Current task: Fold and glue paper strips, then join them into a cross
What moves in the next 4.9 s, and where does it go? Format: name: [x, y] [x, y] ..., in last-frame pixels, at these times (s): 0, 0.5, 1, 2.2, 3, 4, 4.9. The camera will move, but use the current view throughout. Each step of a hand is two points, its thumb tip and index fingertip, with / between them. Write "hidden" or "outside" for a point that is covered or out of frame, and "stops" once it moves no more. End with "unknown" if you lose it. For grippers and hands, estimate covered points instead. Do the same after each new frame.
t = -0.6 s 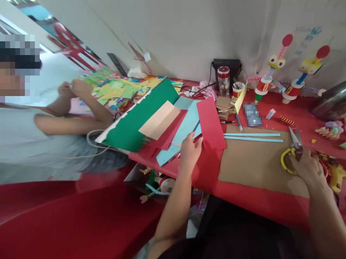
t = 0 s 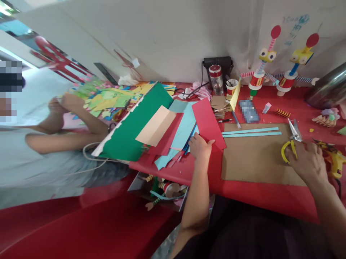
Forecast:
red paper sheet: [208, 124] [208, 126] [209, 124] [184, 131] [206, 141] [240, 155] [253, 167]
red paper sheet: hidden hidden hidden hidden [197, 133] [201, 137] [202, 142]
left hand: [210, 139]/[197, 133] [210, 144]/[199, 139] [202, 141]/[201, 140] [170, 147]/[172, 147] [210, 154]/[207, 148] [203, 159]/[196, 149] [233, 172]/[239, 172]
right hand: [285, 147]/[288, 143] [249, 170]/[243, 165] [280, 166]/[277, 159] [277, 169]/[272, 163] [228, 176]/[225, 157] [278, 175]/[269, 167] [283, 183]/[275, 181]

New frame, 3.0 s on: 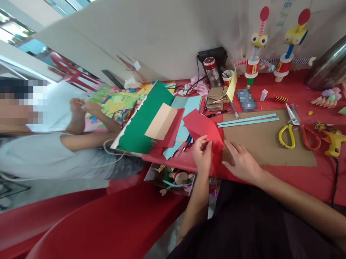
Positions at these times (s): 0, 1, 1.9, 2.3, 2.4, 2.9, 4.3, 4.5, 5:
red paper sheet: [204, 129] [236, 140] [249, 151] [251, 148] stops
red paper sheet: [196, 124] [202, 128] [202, 134] stops
left hand: [209, 141]/[207, 137] [204, 149]/[198, 140] [232, 158]/[238, 157] [224, 141]/[221, 144] [224, 141]/[221, 144] [224, 140]/[221, 143] [223, 140]/[220, 142] [224, 140]/[220, 142] [223, 140]/[224, 131]
right hand: [226, 160]/[223, 143] [274, 156]/[264, 150] [279, 164]/[272, 163] [279, 151]/[278, 155] [279, 151]/[278, 153] [277, 149]/[278, 153] [277, 148]/[278, 153] [277, 150]/[279, 150] [268, 158]/[249, 152]

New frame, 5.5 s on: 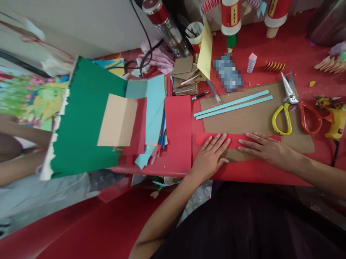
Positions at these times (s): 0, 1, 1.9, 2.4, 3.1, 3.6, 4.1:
scissors with yellow and red handles: [292, 104] [292, 104] [292, 104] [292, 104] [292, 104] [299, 107] [296, 94]
red paper sheet: [236, 141] [248, 144] [212, 130] [242, 123] [205, 83] [190, 68] [195, 80]
left hand: [229, 160]/[230, 139] [216, 143]/[217, 141] [235, 137]/[226, 134] [188, 89]/[206, 88] [228, 99]/[220, 95] [216, 98]/[210, 92] [204, 90]/[198, 82]
right hand: [260, 150]/[238, 148] [293, 158]/[277, 149] [243, 160]/[249, 170] [264, 156]/[272, 165] [298, 122]/[293, 114] [290, 119]/[303, 108] [282, 121]/[279, 112]

